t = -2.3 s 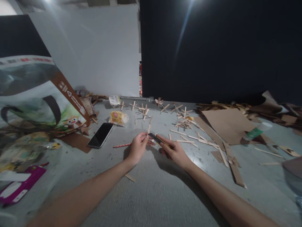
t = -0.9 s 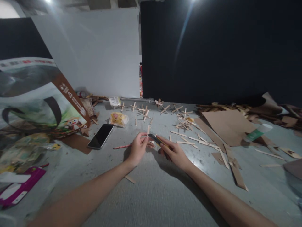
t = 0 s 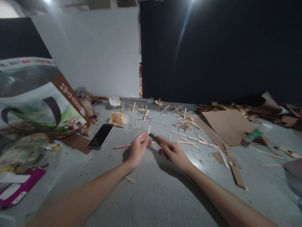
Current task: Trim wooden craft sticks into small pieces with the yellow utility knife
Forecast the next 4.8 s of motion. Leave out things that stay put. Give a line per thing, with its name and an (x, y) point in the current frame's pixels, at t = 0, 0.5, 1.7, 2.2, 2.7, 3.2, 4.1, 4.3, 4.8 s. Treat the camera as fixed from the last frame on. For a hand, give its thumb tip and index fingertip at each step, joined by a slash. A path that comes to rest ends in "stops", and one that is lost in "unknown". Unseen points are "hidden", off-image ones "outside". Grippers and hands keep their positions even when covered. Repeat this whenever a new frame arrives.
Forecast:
yellow utility knife: (158, 140) (158, 140) (158, 141) (159, 142) (163, 137) (165, 135) (165, 139) (163, 141) (159, 143)
wooden craft stick cross: (149, 133) (149, 133) (148, 134) (149, 134) (151, 137) (152, 140) (148, 138) stops
left hand: (151, 137)/(150, 133) (150, 137)/(150, 132) (151, 136)/(150, 136) (148, 136)/(148, 133) (150, 135)/(148, 138) stops
right hand: (159, 144)/(155, 136) (159, 144)/(155, 136) (159, 145)/(154, 141) (160, 144)/(158, 139) (164, 139)/(161, 140) (164, 138)/(162, 140) (162, 141)/(161, 140) (161, 145)/(157, 138) (160, 147)/(156, 139)

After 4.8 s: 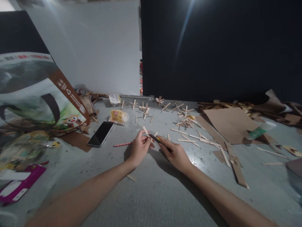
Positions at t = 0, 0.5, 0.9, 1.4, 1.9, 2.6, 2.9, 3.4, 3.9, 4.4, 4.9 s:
yellow utility knife: (159, 141) (159, 141) (159, 141) (168, 135) (167, 135) (166, 136) (164, 137) (165, 136) (164, 136) (162, 136) (162, 137)
wooden craft stick cross: (149, 136) (149, 135) (149, 135) (155, 142) (154, 141) (156, 141) (156, 145) stops
left hand: (153, 137)/(150, 135) (153, 138)/(150, 136) (151, 137)/(151, 136) (157, 143)/(157, 147) (152, 144)/(154, 140) (155, 145)/(156, 141) (154, 146)/(156, 142) (154, 143)/(156, 145) (151, 145)/(154, 141) (155, 149)/(155, 141) (155, 150)/(156, 141)
right hand: (160, 145)/(156, 137) (161, 145)/(156, 137) (161, 145)/(157, 137) (167, 139)/(164, 133) (166, 139)/(163, 133) (163, 139)/(164, 144) (163, 140)/(165, 146) (164, 140)/(164, 145) (162, 139)/(164, 145) (161, 140)/(159, 143) (161, 141)/(159, 143)

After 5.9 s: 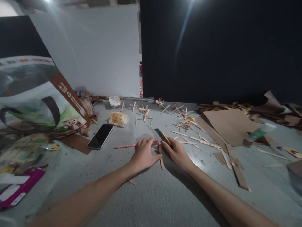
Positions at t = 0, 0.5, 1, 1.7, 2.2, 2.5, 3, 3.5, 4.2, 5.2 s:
yellow utility knife: (164, 138) (166, 136) (173, 141) (185, 150) (184, 158) (183, 159) (181, 162) (177, 163) (181, 145) (177, 167)
left hand: (160, 156)/(158, 144) (158, 154)/(159, 145) (159, 151)/(160, 147) (161, 162)/(161, 152) (159, 162)/(160, 151) (158, 162)/(160, 150) (162, 162)/(161, 151) (162, 161)/(161, 150) (161, 160)/(160, 152) (162, 160)/(161, 146)

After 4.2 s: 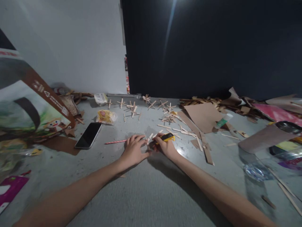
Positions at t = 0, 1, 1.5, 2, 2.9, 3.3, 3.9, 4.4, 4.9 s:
yellow utility knife: (165, 138) (162, 157) (161, 148) (166, 140) (163, 155) (162, 155) (159, 159) (163, 147) (162, 155)
left hand: (149, 153)/(148, 145) (150, 153)/(149, 140) (150, 152)/(149, 141) (150, 153)/(148, 143) (145, 147)/(145, 135) (145, 147)/(145, 143) (144, 148)/(146, 144) (146, 146)/(145, 143) (146, 144)/(142, 143)
right hand: (153, 138)/(155, 142) (151, 153)/(155, 154) (149, 143)/(155, 148) (155, 138)/(156, 140) (152, 146)/(149, 146) (152, 148)/(148, 147) (150, 150)/(146, 149) (151, 141)/(149, 143) (150, 146)/(147, 144)

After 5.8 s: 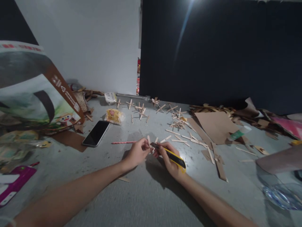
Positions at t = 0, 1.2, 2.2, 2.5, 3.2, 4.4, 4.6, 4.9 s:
yellow utility knife: (172, 156) (171, 156) (178, 152) (182, 151) (168, 154) (173, 157) stops
left hand: (153, 148)/(149, 148) (153, 147)/(150, 144) (153, 150)/(152, 138) (152, 154)/(157, 142) (156, 157)/(158, 147) stops
right hand: (160, 146)/(157, 147) (159, 147)/(156, 145) (168, 144)/(163, 144) (172, 142)/(167, 143) (159, 149)/(154, 143) (162, 148)/(159, 149) (161, 150)/(160, 152) (162, 151)/(161, 154)

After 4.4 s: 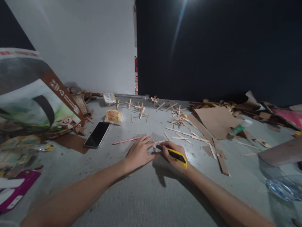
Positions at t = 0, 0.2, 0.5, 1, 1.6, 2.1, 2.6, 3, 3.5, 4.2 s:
yellow utility knife: (174, 154) (173, 154) (173, 155) (169, 158) (169, 151) (169, 162) (167, 153) (161, 153) stops
left hand: (157, 156)/(157, 144) (158, 155)/(157, 144) (157, 155)/(157, 144) (156, 155)/(156, 144) (156, 155)/(156, 144) (156, 155)/(156, 145) (155, 152)/(156, 138) (154, 150)/(155, 136) (154, 148)/(155, 144) (155, 149)/(157, 142)
right hand: (163, 146)/(159, 147) (162, 148)/(161, 151) (162, 149)/(162, 152) (159, 152)/(160, 154) (157, 147)/(162, 151) (160, 160)/(160, 159) (166, 155)/(164, 144) (160, 156)/(156, 150) (160, 156)/(155, 150) (161, 158)/(158, 147)

